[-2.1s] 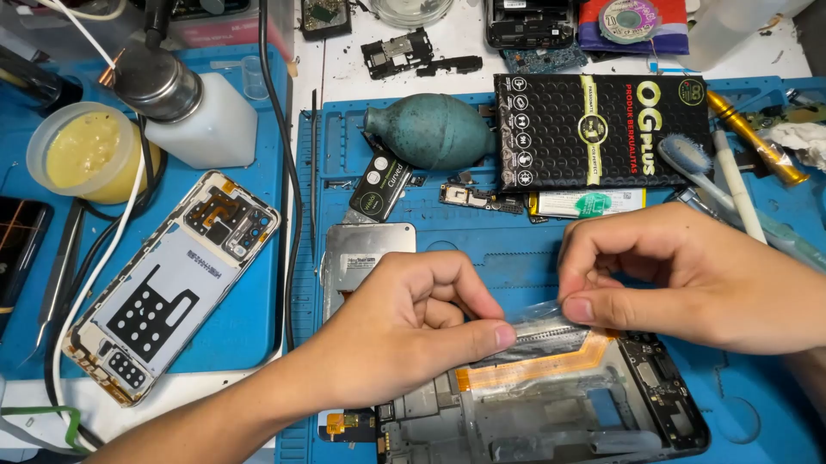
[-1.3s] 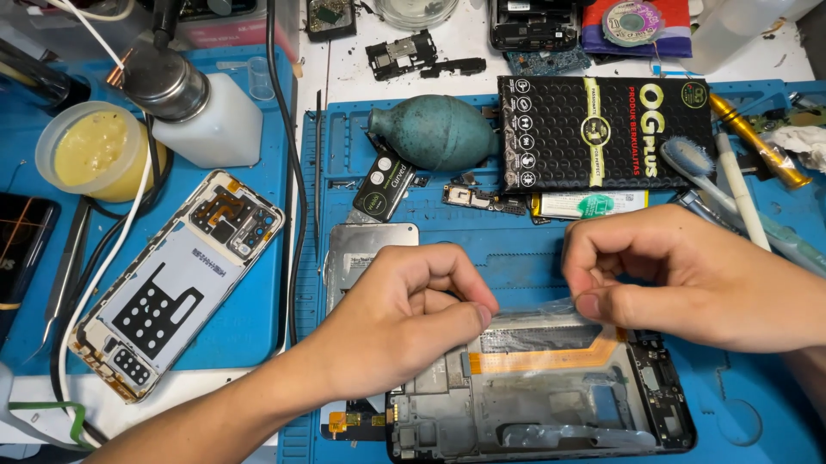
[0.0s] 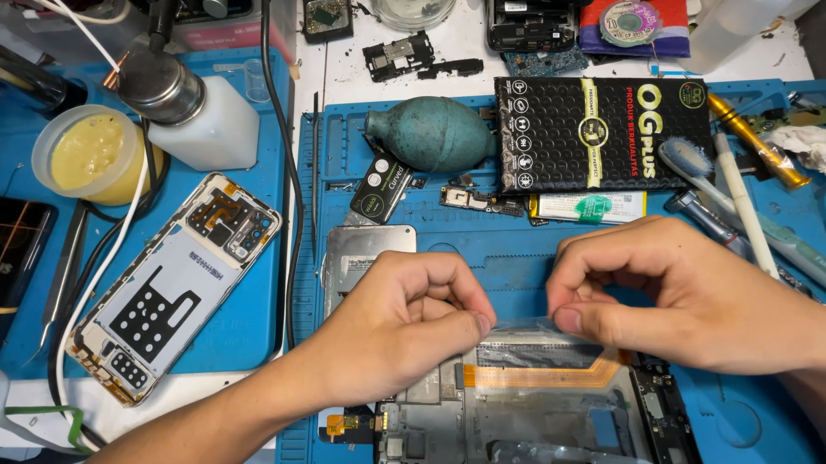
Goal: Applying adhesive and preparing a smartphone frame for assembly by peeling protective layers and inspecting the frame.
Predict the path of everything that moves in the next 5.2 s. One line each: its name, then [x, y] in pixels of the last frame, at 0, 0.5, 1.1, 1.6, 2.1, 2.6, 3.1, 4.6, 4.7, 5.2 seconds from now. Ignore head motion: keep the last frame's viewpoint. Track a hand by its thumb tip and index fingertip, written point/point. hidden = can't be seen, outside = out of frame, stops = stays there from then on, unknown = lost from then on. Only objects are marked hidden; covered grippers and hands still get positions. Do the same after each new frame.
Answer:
smartphone mid-frame: [537, 406] [535, 408] [531, 404] [532, 407] [535, 407] [536, 405] [536, 402] [527, 398] [518, 390] [519, 384]
clear plastic protective film: [532, 342] [529, 343] [525, 342] [527, 343] [527, 343] [529, 340] [529, 339] [537, 336] [537, 336] [524, 326]
left hand: [489, 322]/[485, 330] [489, 325]/[481, 335] [489, 326]/[485, 334] [490, 328]/[488, 337] [492, 326]/[488, 334] [492, 324]/[488, 329] [489, 320]/[485, 329] [516, 351]/[523, 318] [519, 359]/[530, 329] [512, 328]/[503, 339]
right hand: [556, 317]/[563, 335] [547, 324]/[559, 336] [547, 332]/[543, 327] [554, 332]/[540, 335] [547, 323]/[526, 330] [553, 319]/[537, 323] [557, 318]/[540, 318] [547, 319]/[551, 330] [544, 319]/[548, 326] [533, 311]/[563, 315]

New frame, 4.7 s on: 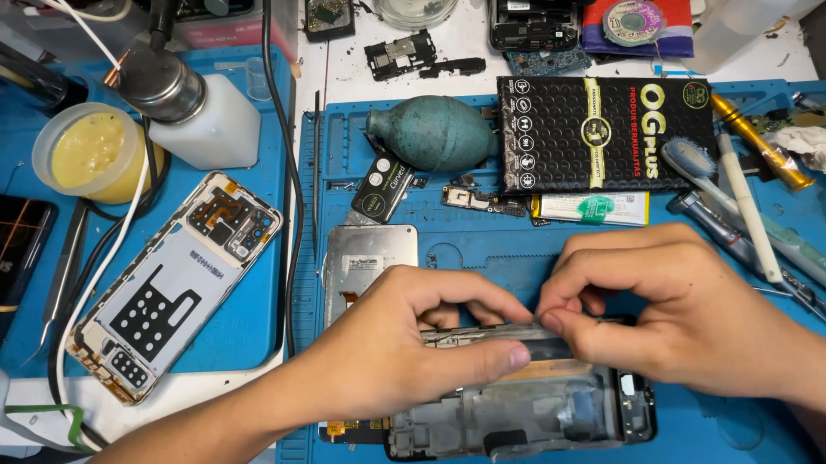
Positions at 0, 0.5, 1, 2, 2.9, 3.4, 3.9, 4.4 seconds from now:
smartphone mid-frame: [520, 389] [522, 383] [517, 378] [532, 406] [533, 415] [532, 412] [529, 384] [523, 363]
clear plastic protective film: [539, 335] [527, 325] [526, 319] [535, 351] [542, 355] [540, 352] [536, 324] [533, 322]
left hand: [522, 357]/[533, 328] [515, 327]/[506, 338] [510, 320]/[495, 335] [520, 344]/[508, 351] [524, 354]/[506, 362] [520, 348]/[504, 353] [513, 322]/[504, 327] [511, 333]/[506, 296]
right hand: [547, 318]/[551, 325] [536, 310]/[566, 314] [539, 304]/[567, 311] [548, 338]/[556, 349] [564, 320]/[576, 349] [569, 318]/[578, 338] [550, 289]/[556, 310] [557, 303]/[558, 300]

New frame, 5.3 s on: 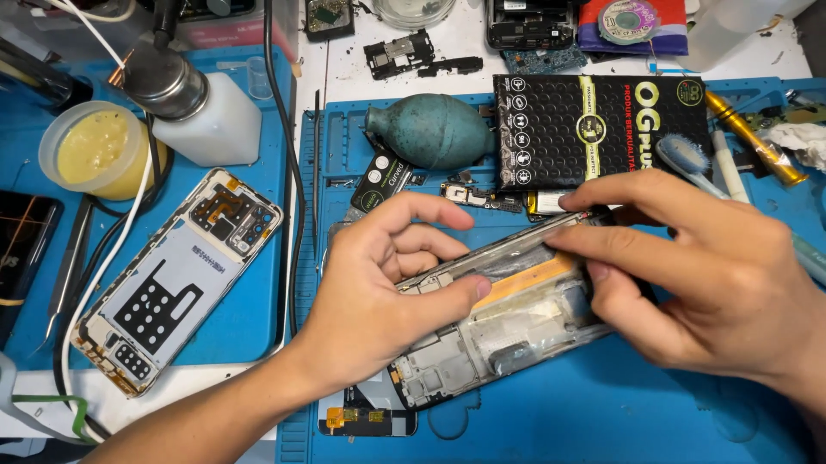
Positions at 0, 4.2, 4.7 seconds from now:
smartphone mid-frame: [503, 309] [519, 273] [524, 252]
clear plastic protective film: [516, 273] [541, 269] [545, 248]
right hand: [601, 254]/[558, 235] [584, 229]/[561, 216] [598, 215]/[580, 188]

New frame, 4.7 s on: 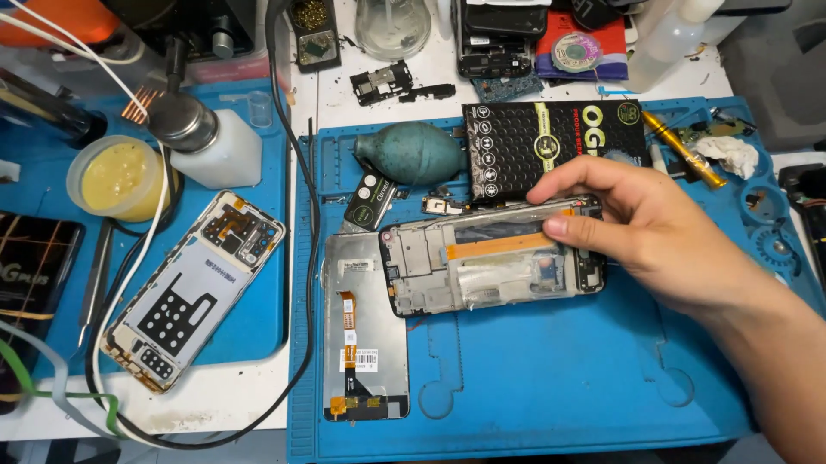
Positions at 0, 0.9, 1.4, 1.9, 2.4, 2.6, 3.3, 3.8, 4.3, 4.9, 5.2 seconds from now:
smartphone mid-frame: [490, 256] [463, 182] [443, 191] [448, 202] [459, 222] [459, 222] [447, 199] [450, 208] [473, 227] [520, 224] [520, 225]
clear plastic protective film: [507, 253] [482, 205] [464, 212] [465, 220] [470, 230] [471, 230] [472, 227] [475, 233] [475, 255] [543, 265] [541, 264]
right hand: [548, 224]/[534, 201] [535, 244]/[528, 178] [506, 271]/[505, 187] [498, 290]/[501, 185] [504, 284]/[491, 194] [503, 282]/[490, 194] [498, 305]/[477, 226] [508, 306]/[470, 244] [500, 286]/[496, 246] [520, 315]/[464, 221] [500, 300]/[462, 216]

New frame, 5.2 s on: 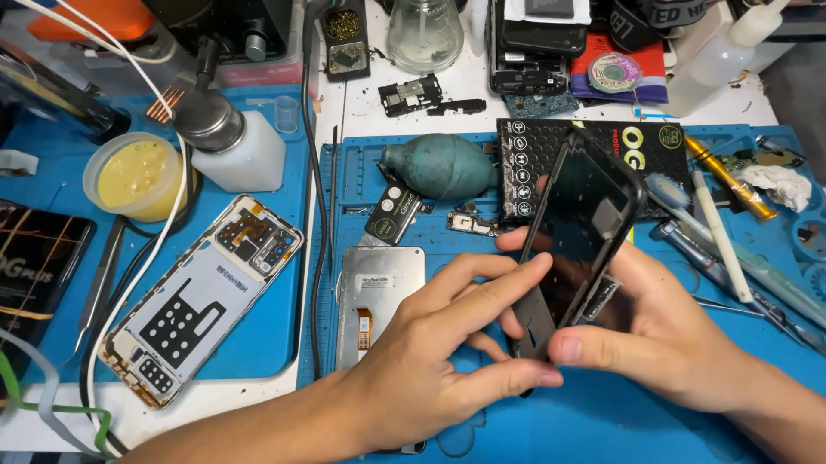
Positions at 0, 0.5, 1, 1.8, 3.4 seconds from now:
smartphone mid-frame: [574, 251] [555, 275] [543, 280] [527, 290] [559, 243]
clear plastic protective film: [599, 296] [582, 285] [569, 283] [538, 309] [567, 278]
left hand: [545, 379]/[544, 262] [546, 382]/[541, 263] [537, 368]/[543, 266] [483, 279]/[487, 286] [475, 292]/[504, 290]
right hand: [554, 336]/[504, 237] [548, 315]/[535, 254] [550, 303]/[537, 215] [528, 306]/[546, 253] [603, 241]/[594, 259]

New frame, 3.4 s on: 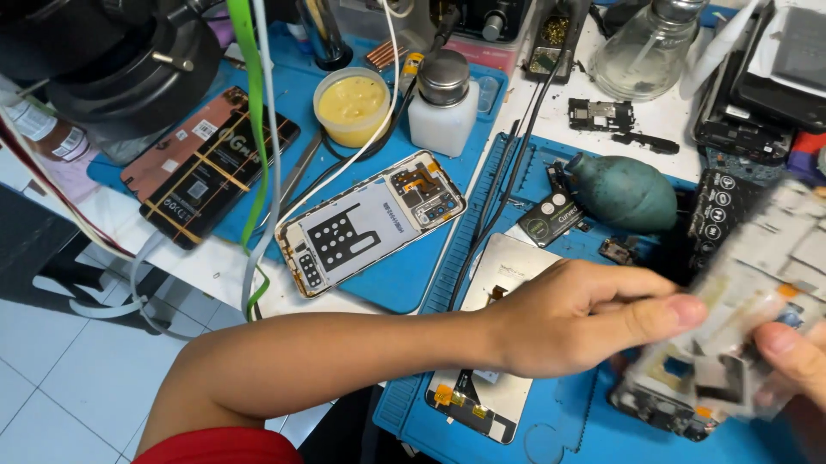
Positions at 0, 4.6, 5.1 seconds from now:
smartphone mid-frame: [736, 316] [710, 290] [651, 282]
left hand: [691, 325]/[690, 337] [716, 229]/[759, 305] [628, 209]/[747, 298]

